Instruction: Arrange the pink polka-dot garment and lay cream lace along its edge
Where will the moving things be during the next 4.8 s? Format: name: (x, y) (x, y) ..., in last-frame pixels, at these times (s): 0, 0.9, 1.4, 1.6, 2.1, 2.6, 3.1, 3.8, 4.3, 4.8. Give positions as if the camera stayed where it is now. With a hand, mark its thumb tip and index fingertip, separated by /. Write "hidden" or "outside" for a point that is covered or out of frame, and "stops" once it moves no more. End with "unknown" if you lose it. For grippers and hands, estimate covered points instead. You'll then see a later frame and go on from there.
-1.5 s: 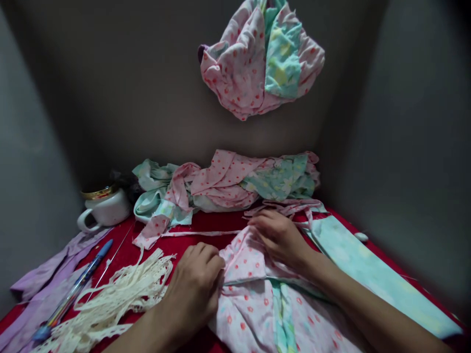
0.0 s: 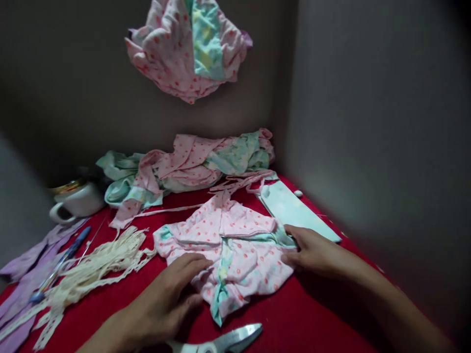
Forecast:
pink polka-dot garment with mint trim: (224, 253) (238, 253) (238, 251) (234, 251) (233, 251) (235, 255) (226, 249) (227, 243) (228, 243) (232, 246)
left hand: (199, 292)/(214, 266) (224, 227)/(229, 226) (230, 222)/(233, 220) (225, 205)/(224, 202) (234, 200)/(227, 200) (225, 190)/(224, 189) (212, 295)/(224, 297) (215, 312)/(230, 312) (228, 307)/(229, 317) (235, 307)/(238, 308)
right hand: (286, 255)/(282, 245) (240, 290)/(241, 291) (240, 290)/(236, 285) (237, 299)/(228, 291) (232, 279)/(232, 283) (247, 267)/(235, 264) (241, 246)/(245, 247) (302, 247)/(297, 248) (305, 246)/(295, 249) (308, 258)/(284, 251)

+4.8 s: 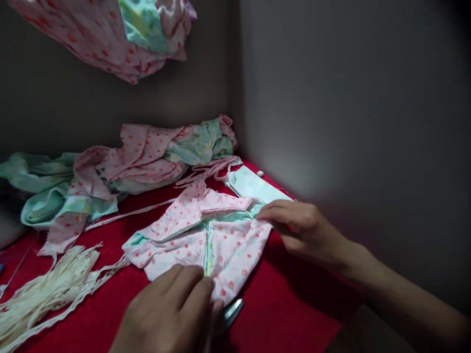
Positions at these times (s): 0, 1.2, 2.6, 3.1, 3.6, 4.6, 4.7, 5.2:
cream lace strip: hidden hidden hidden (121, 205) (183, 200) (184, 198) (177, 190) (169, 220)
left hand: (211, 298)/(214, 297) (140, 278)/(160, 255) unknown
right hand: (272, 229)/(252, 228) (169, 276)/(160, 262) unknown

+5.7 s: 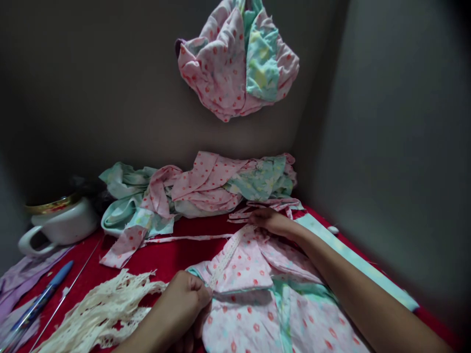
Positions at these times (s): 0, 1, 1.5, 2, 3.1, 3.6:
left hand: (216, 291)/(206, 321) (221, 283)/(206, 319) (194, 307)/(185, 325) (189, 310)/(188, 330) (203, 286)/(195, 297) (209, 294)/(193, 302)
right hand: (249, 221)/(250, 226) (248, 217)/(249, 220) (247, 217)/(250, 217) (246, 220)/(247, 223) stops

